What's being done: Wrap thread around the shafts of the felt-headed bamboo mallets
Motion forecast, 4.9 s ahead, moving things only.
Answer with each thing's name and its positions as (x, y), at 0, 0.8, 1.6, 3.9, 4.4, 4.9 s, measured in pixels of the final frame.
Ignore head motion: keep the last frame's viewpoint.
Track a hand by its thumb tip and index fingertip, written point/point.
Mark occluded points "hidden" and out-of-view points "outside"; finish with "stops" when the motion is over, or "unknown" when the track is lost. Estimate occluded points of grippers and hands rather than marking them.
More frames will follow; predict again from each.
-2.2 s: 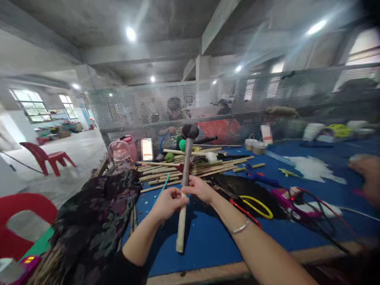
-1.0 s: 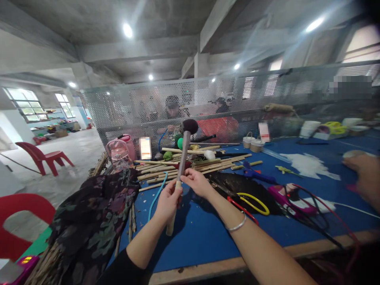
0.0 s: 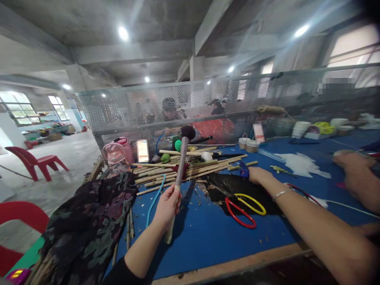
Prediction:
blue hot glue gun: (245, 170) (204, 185) (200, 185) (237, 161) (236, 164) (235, 166)
gray thread strand: (192, 191) (185, 192) hidden (187, 185) stops
left hand: (182, 187)/(182, 191) (181, 188)/(182, 185) stops
right hand: (249, 176)/(248, 174) (204, 192)/(202, 189) (201, 192)/(199, 187) (240, 168)/(237, 163) (239, 172)/(239, 164) unknown

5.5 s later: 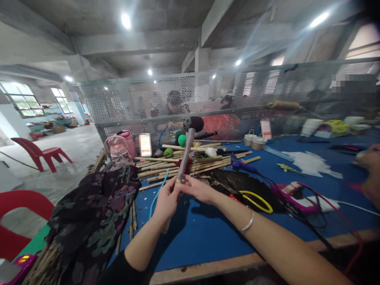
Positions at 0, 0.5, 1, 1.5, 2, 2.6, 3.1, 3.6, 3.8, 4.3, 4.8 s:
felt-headed bamboo mallet: (181, 170) (181, 170) (179, 170) (187, 167) (187, 164) (181, 165) (185, 164) (183, 164) (184, 165) (185, 166) (192, 163)
left hand: (183, 182)/(183, 175) (182, 182)/(182, 176) (184, 184)/(179, 178) (187, 184)/(188, 182) (186, 183)/(185, 186) (183, 179)/(185, 183) (188, 183)/(183, 187) (185, 181)/(182, 185) (186, 181)/(184, 186) (185, 183)/(187, 186) (188, 184)/(190, 186)
right hand: (179, 185)/(177, 181) (188, 175)/(187, 181) (184, 183)/(184, 190) (188, 179)/(189, 182) (189, 177)/(192, 181) (190, 176)/(192, 180) (193, 172)/(194, 176) (188, 175)/(189, 180) (191, 172)/(191, 177) (188, 175)/(188, 180) (190, 174)/(190, 176)

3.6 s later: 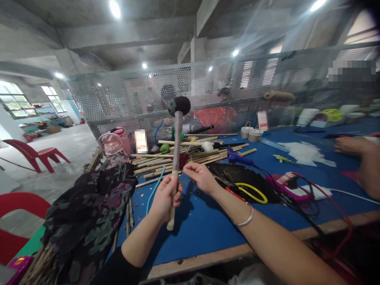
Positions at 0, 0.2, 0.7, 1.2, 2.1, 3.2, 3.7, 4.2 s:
felt-headed bamboo mallet: (176, 160) (178, 161) (179, 161) (186, 158) (176, 158) (178, 166) (184, 162) (182, 168)
left hand: (179, 176)/(177, 181) (180, 177)/(179, 182) (179, 178)/(181, 181) (182, 180)/(185, 182) (181, 179)/(179, 180) (183, 181)/(180, 180) (185, 182)/(181, 181) (185, 181)/(185, 181)
right hand: (183, 170)/(184, 175) (185, 167)/(185, 172) (182, 171)/(183, 175) (184, 169)/(185, 172) (184, 170)/(187, 174) (181, 170)/(182, 170) (183, 172)/(180, 164) (182, 171)/(178, 169)

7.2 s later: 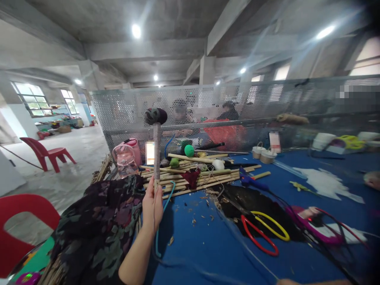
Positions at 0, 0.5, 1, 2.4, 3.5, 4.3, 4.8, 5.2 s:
felt-headed bamboo mallet: (157, 167) (164, 168) (164, 169) (185, 179) (194, 179) (195, 184) (195, 187) (196, 188)
gray thread strand: (212, 188) (217, 206) (212, 202) (201, 261) (208, 265) (211, 265) (217, 263) (217, 256)
left hand: (162, 186)/(153, 176) (165, 188)/(158, 176) (164, 187)/(158, 176) (186, 198)/(185, 198) (193, 203)/(196, 207) (197, 205)/(198, 209) (194, 202)/(195, 206) (198, 206)/(195, 209)

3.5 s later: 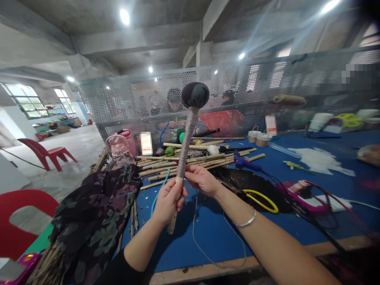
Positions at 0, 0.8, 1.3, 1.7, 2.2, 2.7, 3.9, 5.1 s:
felt-headed bamboo mallet: (183, 159) (184, 164) (184, 167) (185, 168) (185, 171) (182, 173) (186, 172) (190, 170)
gray thread strand: (194, 234) (198, 233) (203, 232) (204, 226) (207, 217) (203, 221) (209, 229) (211, 227)
left hand: (181, 181)/(185, 185) (184, 182)/(187, 187) (182, 180)/(185, 185) (187, 183)/(185, 188) (194, 189)/(189, 187) (193, 193)/(184, 193) (192, 194)/(187, 196) (189, 195)/(184, 194)
right hand: (184, 174)/(177, 173) (183, 178)/(179, 176) (182, 176)/(181, 175) (182, 177)/(179, 175) (181, 177)/(183, 178) (177, 180)/(179, 180) (181, 181)/(183, 178) (183, 179)/(185, 176)

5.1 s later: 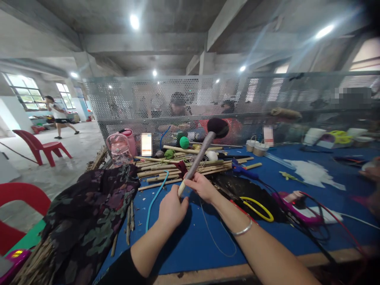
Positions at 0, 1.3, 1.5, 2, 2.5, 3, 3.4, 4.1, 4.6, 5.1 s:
gray thread strand: (209, 231) (206, 224) (206, 225) (206, 224) (206, 223) (206, 222) (206, 222) (205, 220) (204, 217) (206, 217)
left hand: (188, 198)/(183, 197) (187, 199)/(182, 199) (192, 200)/(185, 202) (192, 199)/(184, 203) (192, 197)/(187, 204) (189, 198)/(183, 201) (186, 197)/(182, 191) (189, 195)/(184, 196) (187, 190)/(186, 189) (189, 195)/(184, 189)

